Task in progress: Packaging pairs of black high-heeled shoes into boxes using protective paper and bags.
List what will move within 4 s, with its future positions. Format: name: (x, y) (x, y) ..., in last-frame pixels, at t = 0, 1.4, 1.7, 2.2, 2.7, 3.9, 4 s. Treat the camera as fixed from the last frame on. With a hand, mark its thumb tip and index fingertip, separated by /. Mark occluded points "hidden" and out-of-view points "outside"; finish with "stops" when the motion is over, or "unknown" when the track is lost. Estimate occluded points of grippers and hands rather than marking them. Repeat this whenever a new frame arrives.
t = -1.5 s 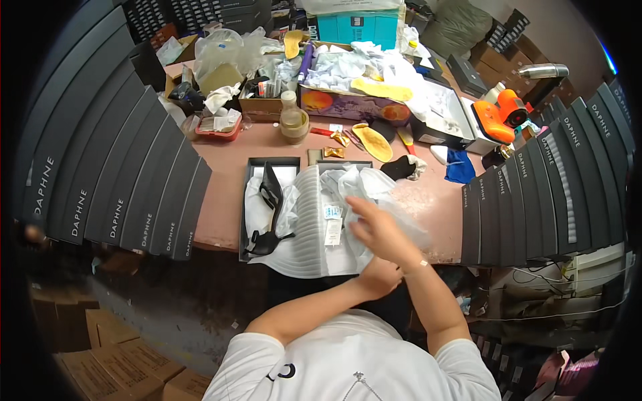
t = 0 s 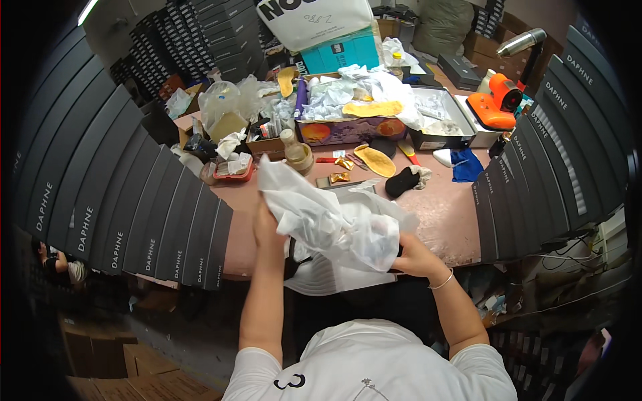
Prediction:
black high-heeled shoe: (339, 231) (312, 257) (321, 250) (320, 255) (321, 255) (317, 283) (322, 285)
translucent white shoe bag: (326, 219) (362, 213) stops
crumpled paper stuffing ball: hidden (319, 253) hidden hidden hidden (346, 254) (346, 254)
white toe-shaped shoe insert: hidden (308, 240) (320, 233) (319, 238) hidden (346, 234) (346, 234)
left hand: (265, 190)/(279, 180) (290, 258)/(311, 250) (297, 246)/(323, 240) (294, 244)/(321, 242) (298, 242)/(325, 237) (284, 238)/(296, 234) (291, 241)/(304, 236)
right hand: (379, 258)/(376, 230) (335, 255)/(335, 246) (331, 244)/(331, 234) (331, 252)/(333, 249) (325, 234)/(325, 231) (286, 274)/(305, 270) (297, 284)/(310, 272)

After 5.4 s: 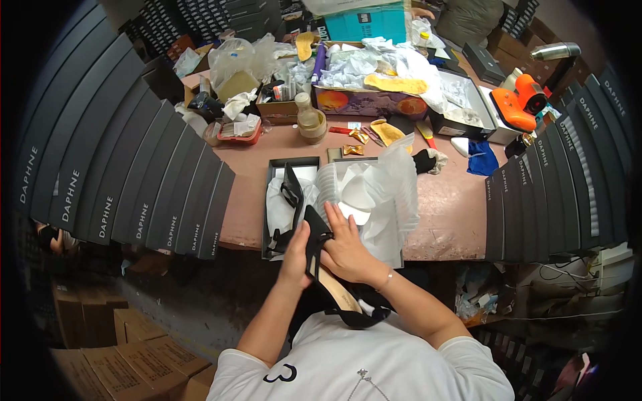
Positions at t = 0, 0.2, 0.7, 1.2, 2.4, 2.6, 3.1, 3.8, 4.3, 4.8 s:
black high-heeled shoe: (328, 273) (320, 280) (325, 281) (328, 273) (340, 270) (308, 264) (330, 257) (350, 258) (364, 224) (365, 225)
crumpled paper stuffing ball: (352, 234) (352, 234) (352, 234) (352, 234) hidden hidden (334, 252) (352, 236) (367, 212) (371, 211)
white toe-shaped shoe insert: (354, 213) (354, 213) (353, 215) hidden hidden (303, 246) (327, 237) (345, 232) (365, 207) (371, 205)
left hand: (297, 223)/(312, 217) (295, 233)/(303, 220) (297, 271)/(327, 259) (327, 267)/(334, 260) (332, 258)/(347, 258) (295, 256)/(318, 258) (308, 243)/(335, 244) (339, 255)/(350, 252) (299, 237)/(309, 238) (296, 224)/(306, 218)
right hand: (322, 256)/(326, 246) (311, 254)/(319, 248) (370, 231)/(364, 221) (363, 217)/(365, 192) (338, 235)/(327, 217) (337, 250)/(333, 212) (350, 255)/(342, 241) (353, 233)/(348, 206) (371, 235)/(358, 222) (369, 237)/(356, 221)

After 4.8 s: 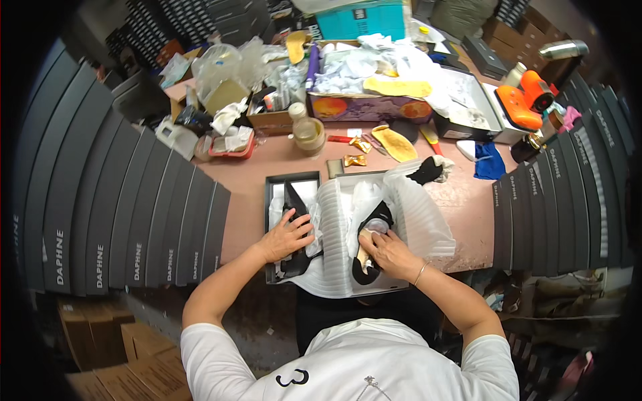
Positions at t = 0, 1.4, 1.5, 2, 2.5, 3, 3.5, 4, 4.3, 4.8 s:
black high-heeled shoe: (371, 242) (410, 207) (391, 249) (373, 272) (383, 264) (399, 252) (390, 266) stops
black high-heeled shoe: (297, 227) (323, 268) (327, 273) (333, 280) (324, 266) (291, 217) stops
left hand: (300, 243)/(309, 237) (316, 245)/(341, 236) (315, 247)/(346, 239) (327, 266)/(355, 259) (325, 244)/(348, 244) (352, 264)/(346, 251) (380, 300)/(375, 294) (382, 304)/(381, 298) stops
right hand: (376, 253)/(362, 237) (420, 195)/(408, 195) (400, 220)/(384, 224) (386, 245)/(358, 252) (400, 232)/(373, 242) (413, 231)/(393, 233) (401, 248)/(381, 249) (405, 248)/(384, 249) (403, 252)/(384, 253) (410, 248)/(386, 254)

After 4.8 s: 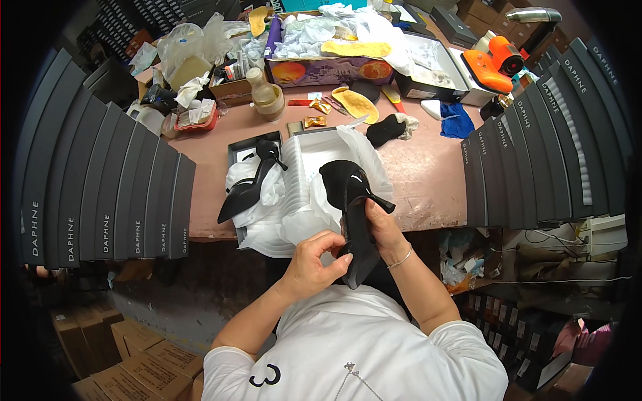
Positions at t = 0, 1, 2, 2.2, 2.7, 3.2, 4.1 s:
left hand: (347, 257)/(345, 248) (346, 259)/(343, 251) (350, 252)/(345, 242) (352, 256)/(350, 249) (341, 269)/(345, 255) (347, 272)/(348, 261) (276, 210)/(322, 199)
right hand: (371, 198)/(348, 207) (365, 202)/(348, 207) (369, 190)/(355, 198) (370, 194)/(355, 201) (364, 199)/(343, 216) (363, 211)/(346, 215) (351, 246)/(341, 219)

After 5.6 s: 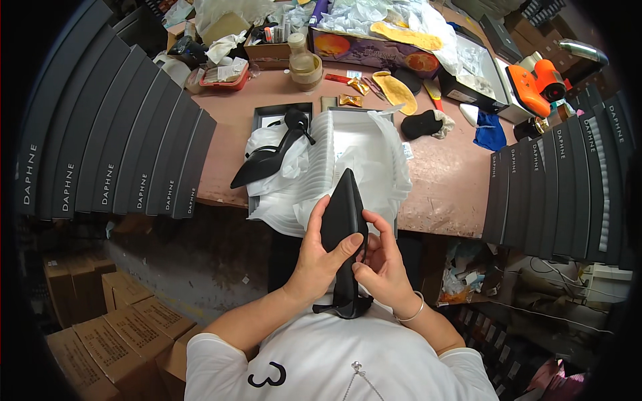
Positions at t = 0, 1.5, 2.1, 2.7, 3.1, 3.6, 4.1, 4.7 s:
black high-heeled shoe: (345, 241) (330, 223) (327, 221) (329, 218) (259, 235) (444, 204) (358, 155) (439, 157)
translucent white shoe bag: (361, 185) (361, 185) (361, 185) (361, 185) (361, 185) (350, 208) (322, 130) (337, 167)
left hand: (360, 237)/(332, 198) (334, 232)/(317, 186) (321, 248)/(310, 208) (311, 234)/(302, 203) (253, 238)/(250, 200) (336, 219)/(348, 205) (286, 73)/(264, 60) (330, 219)/(325, 208)
right hand: (356, 265)/(366, 212) (329, 289)/(336, 236) (331, 284)/(335, 236) (331, 282)/(337, 235) (309, 315)/(289, 244) (449, 243)/(451, 190) (372, 207)/(369, 145) (466, 173)/(435, 161)

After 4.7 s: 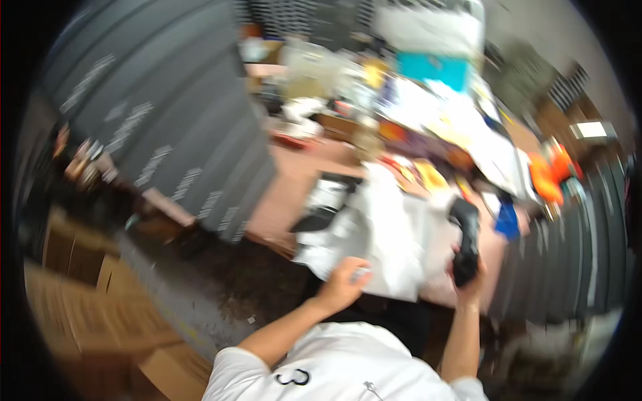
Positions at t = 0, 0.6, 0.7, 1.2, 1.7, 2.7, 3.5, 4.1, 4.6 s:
black high-heeled shoe: (464, 241) (473, 270) (469, 272) (456, 313) (399, 271) (350, 248) (253, 224) (395, 233) (486, 253)
translucent white shoe bag: (386, 236) (395, 213) (398, 216) (405, 222) (389, 214) (347, 246) (282, 228) (403, 227) (488, 251)
ribbed white foam sheet: (343, 248) (343, 248) (343, 248) (343, 248) (343, 248) (343, 248) (343, 248) (343, 248) (379, 243)
left hand: (368, 276)/(366, 267) (387, 265)/(393, 251) (392, 276)/(403, 260) (393, 230)/(399, 220) (342, 233)/(345, 227) (365, 328)/(371, 323) (243, 237)/(248, 227) (350, 205)/(343, 172) (398, 219)/(402, 217)
right hand: (483, 256)/(461, 244) (476, 311)/(469, 271) (468, 315)/(466, 275) (467, 370)/(466, 317) (431, 292)/(396, 265) (351, 249)/(338, 232) (320, 309)/(312, 290) (386, 246)/(385, 241) (440, 266)/(444, 252)

